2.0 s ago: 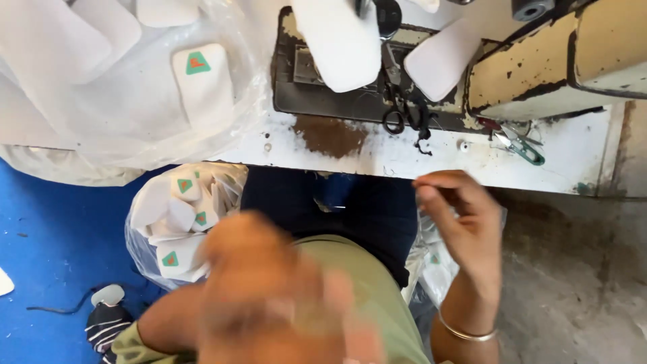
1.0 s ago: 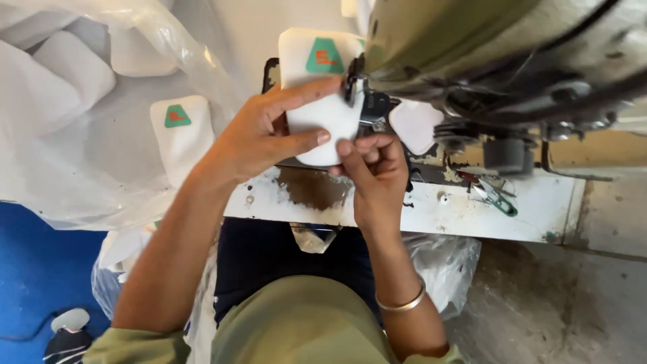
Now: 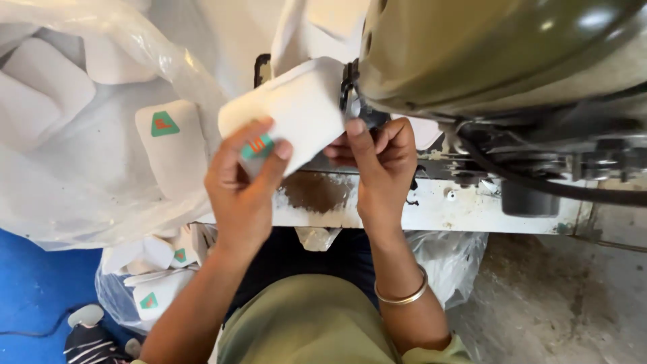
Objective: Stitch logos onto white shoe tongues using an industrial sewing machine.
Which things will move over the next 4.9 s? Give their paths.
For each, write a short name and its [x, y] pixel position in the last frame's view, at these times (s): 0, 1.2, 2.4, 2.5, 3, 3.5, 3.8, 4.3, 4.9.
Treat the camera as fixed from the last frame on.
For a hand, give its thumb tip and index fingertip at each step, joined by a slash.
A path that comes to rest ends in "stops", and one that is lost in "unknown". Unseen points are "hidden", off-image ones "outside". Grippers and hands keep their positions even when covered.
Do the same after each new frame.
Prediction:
white shoe tongue with green logo: [285, 113] [319, 80] stops
white shoe tongue with green logo: [173, 147] [146, 159] [323, 245] [331, 236] [322, 139] [312, 124] [307, 119] [315, 78] [278, 89]
left hand: [282, 152]/[265, 129] [162, 151]/[105, 122] [336, 288]/[315, 254] [353, 299]/[359, 263] [370, 180]/[342, 117] [348, 169]/[337, 98] [333, 169]/[325, 95] [319, 124]/[341, 56] [260, 112]/[241, 82]
right hand: [352, 129]/[376, 145] [601, 200]/[616, 202] [362, 251]/[349, 241] [373, 239]/[358, 232] [373, 128]/[397, 138] [642, 178]/outside [638, 187]/[642, 195] [345, 134]/[372, 152] [349, 135]/[376, 156]

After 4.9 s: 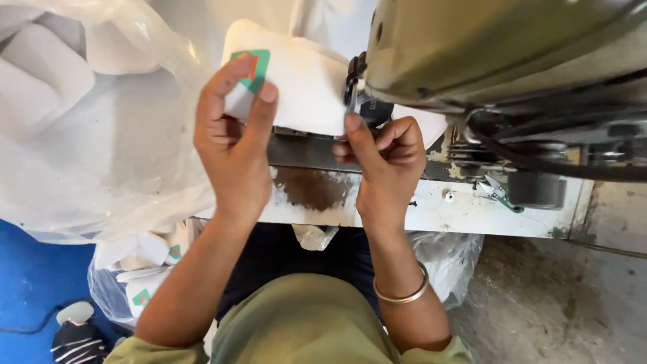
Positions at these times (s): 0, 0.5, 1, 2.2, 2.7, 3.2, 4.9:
white shoe tongue with green logo: [286, 81] [306, 123] [315, 88] [333, 58] stops
white shoe tongue with green logo: hidden hidden hidden [40, 155] [40, 155] [175, 173] [330, 96]
clear plastic bag of shoe tongues: [111, 121] [111, 121] [111, 121] [90, 95] [88, 143] [113, 142] [113, 142]
left hand: [271, 98]/[254, 68] [323, 175]/[317, 146] [333, 122]/[330, 81] unknown

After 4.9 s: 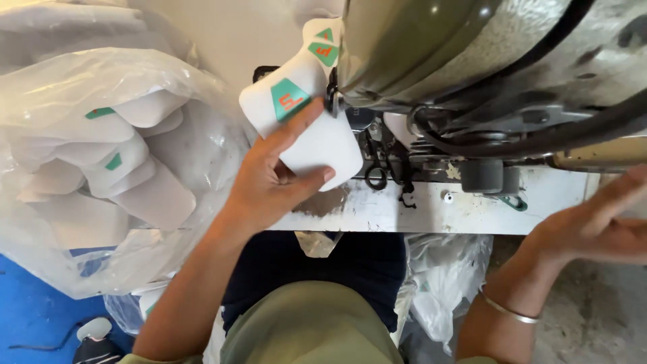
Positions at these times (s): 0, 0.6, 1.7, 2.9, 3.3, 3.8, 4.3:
white shoe tongue with green logo: [301, 123] [296, 103] [283, 138] [300, 103] stops
white shoe tongue with green logo: [157, 197] [157, 197] [157, 197] [147, 195] [201, 192] [322, 218] [301, 234]
left hand: [329, 174]/[317, 105] [306, 153]/[317, 83] [302, 187]/[295, 164] [166, 200]/[83, 200] [217, 233]/[176, 216] [304, 319]/[308, 316] [293, 266]/[306, 234]
right hand: [622, 176]/[646, 185] [397, 155]/[409, 154] [332, 139]/[358, 151] [509, 196]/[526, 193] [278, 273]/[276, 230] [336, 250]/[321, 222] [322, 275]/[318, 256]

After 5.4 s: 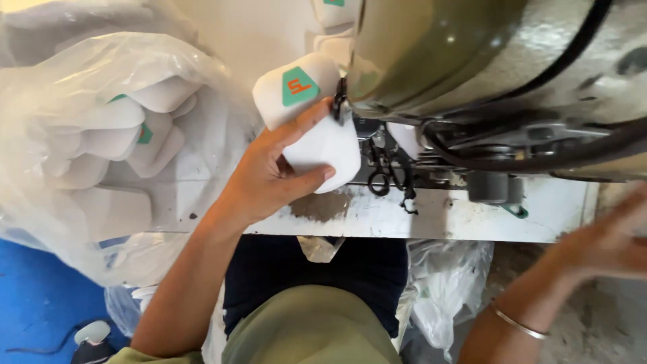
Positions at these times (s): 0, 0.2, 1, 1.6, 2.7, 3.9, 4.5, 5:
white shoe tongue with green logo: [308, 123] [302, 123] [284, 80] [281, 137] [311, 122] stops
white shoe tongue with green logo: [113, 212] [113, 212] [113, 212] [113, 212] [113, 212] [305, 243] [315, 150] [306, 128]
left hand: [329, 174]/[326, 103] [322, 174]/[323, 103] [312, 128]/[310, 57] [290, 174]/[275, 150] [173, 201]/[140, 179] [305, 291]/[317, 264] [346, 201]/[327, 136] [317, 184]/[323, 110]
right hand: [598, 199]/[606, 189] [611, 185]/[638, 192] [342, 132]/[365, 151] [345, 138]/[366, 153] [592, 220]/[618, 230] [330, 262]/[321, 252] [359, 158]/[377, 148] [599, 191]/[635, 204]

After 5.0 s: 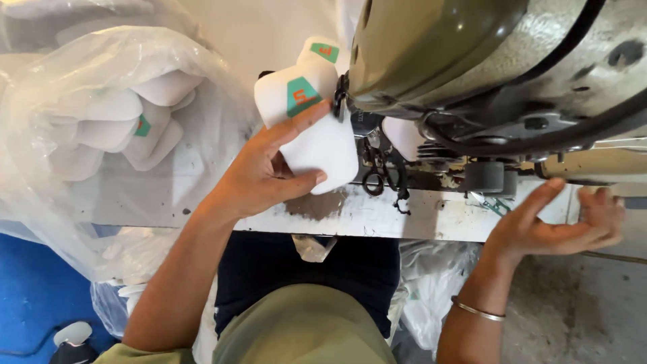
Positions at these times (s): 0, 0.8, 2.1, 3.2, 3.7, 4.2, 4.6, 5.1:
white shoe tongue with green logo: [306, 126] [298, 79] [295, 105] [318, 94] stops
white shoe tongue with green logo: [148, 133] [148, 133] [148, 133] [189, 206] [280, 280] [318, 243] [317, 179] [305, 123]
left hand: [317, 177]/[323, 107] [302, 129]/[320, 58] [315, 143]/[305, 106] [185, 238]/[183, 223] [266, 289]/[257, 267] [313, 265]/[328, 243] [353, 223]/[341, 176] [331, 169]/[324, 101]
right hand: [578, 186]/[611, 197] [338, 130]/[359, 151] [525, 183]/[567, 186] [284, 250]/[292, 225] [304, 280]/[301, 244] [353, 255]/[344, 241] [355, 176]/[353, 167] [592, 186]/[642, 207]

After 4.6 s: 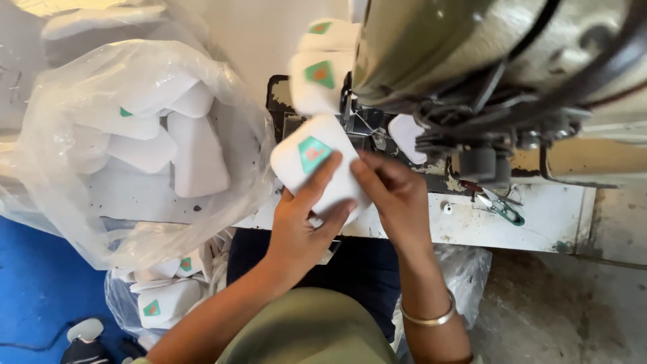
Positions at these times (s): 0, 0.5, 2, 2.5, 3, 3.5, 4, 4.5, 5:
white shoe tongue with green logo: [321, 170] [312, 112] [280, 120] [302, 125] [300, 104] [311, 106] stops
white shoe tongue with green logo: [197, 155] [197, 155] [197, 155] [197, 155] [197, 155] [179, 165] [197, 185] [258, 252] [292, 233]
left hand: [355, 213]/[345, 165] [335, 157]/[329, 90] [281, 140]/[260, 112] [324, 170]/[313, 137] [302, 136]/[302, 105] [187, 208]/[166, 178] [221, 215]/[202, 184] [216, 245]/[206, 198] [304, 274]/[314, 248]
right hand: [359, 167]/[357, 158] [599, 181]/outside [347, 129]/[366, 149] [344, 144]/[367, 153] [556, 194]/[590, 211] [374, 206]/[387, 200] [277, 254]/[283, 229] [294, 270]/[294, 241] [328, 266]/[335, 241]

